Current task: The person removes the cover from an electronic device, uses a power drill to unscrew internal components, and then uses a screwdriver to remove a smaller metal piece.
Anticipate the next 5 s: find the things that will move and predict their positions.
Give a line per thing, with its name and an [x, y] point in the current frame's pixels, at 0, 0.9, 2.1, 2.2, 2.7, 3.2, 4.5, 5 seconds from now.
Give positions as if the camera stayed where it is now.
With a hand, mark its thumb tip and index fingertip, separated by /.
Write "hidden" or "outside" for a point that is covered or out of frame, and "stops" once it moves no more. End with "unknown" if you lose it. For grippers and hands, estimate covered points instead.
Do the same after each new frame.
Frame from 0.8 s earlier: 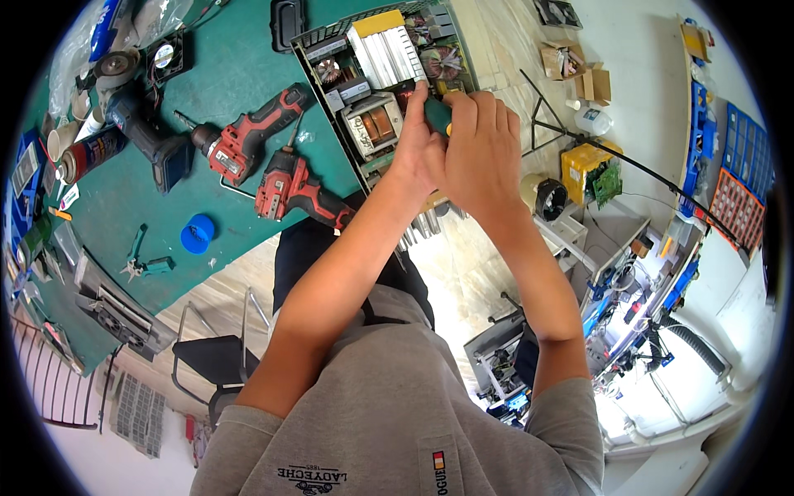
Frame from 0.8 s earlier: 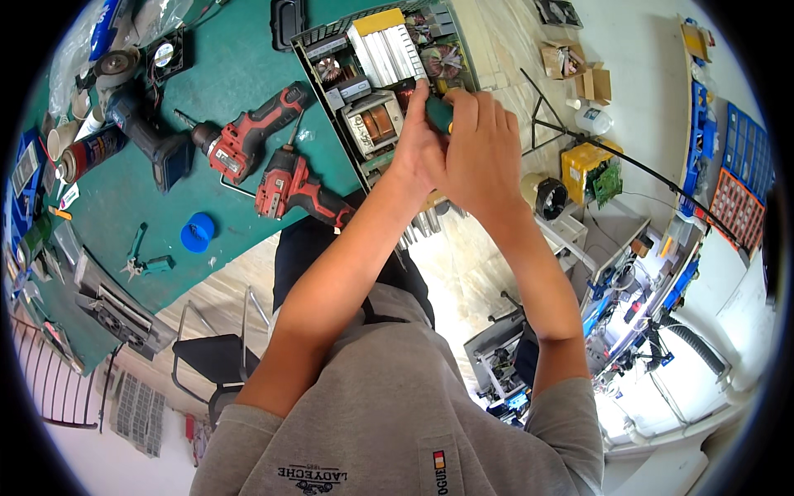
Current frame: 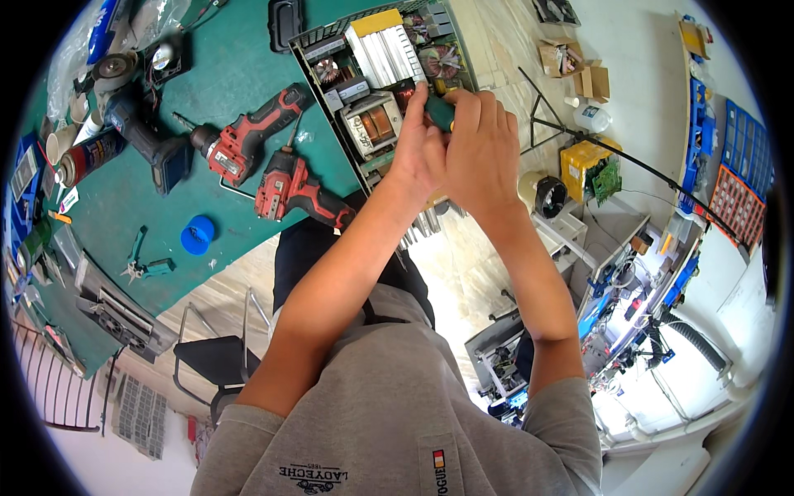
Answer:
green and yellow screwdriver: [439, 112] [441, 115] [459, 111] [467, 106] stops
left hand: [422, 87]/[458, 94] [422, 91]/[451, 93] [437, 103]/[450, 118] [446, 101]/[459, 115] [454, 102]/[462, 113] [455, 104]/[462, 114] [450, 91]/[470, 109] [450, 87]/[452, 113]
right hand: [431, 122]/[455, 97] [430, 117]/[455, 96] [450, 107]/[469, 103] [465, 101]/[480, 102] [472, 98]/[486, 100] [473, 101]/[487, 103] [472, 110]/[493, 96] [469, 109]/[494, 91]

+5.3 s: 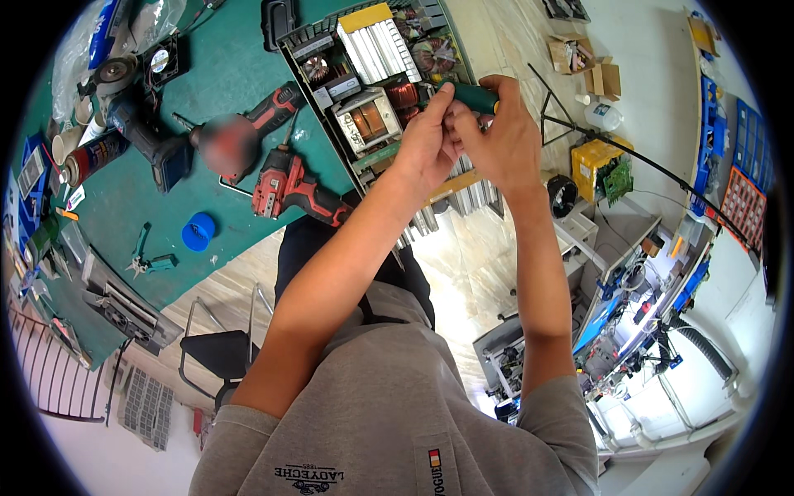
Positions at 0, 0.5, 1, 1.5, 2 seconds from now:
green and yellow screwdriver: [466, 94] [473, 107] [476, 116] [466, 104] [472, 103]
left hand: [447, 82]/[460, 106] [453, 107]/[476, 121] [447, 147]/[463, 159] [442, 142]/[461, 155] [441, 139]/[461, 154]
right hand: [464, 97]/[489, 84] [481, 110]/[497, 104] [486, 123]/[500, 116] [473, 108]/[488, 103] [481, 103]/[492, 102]

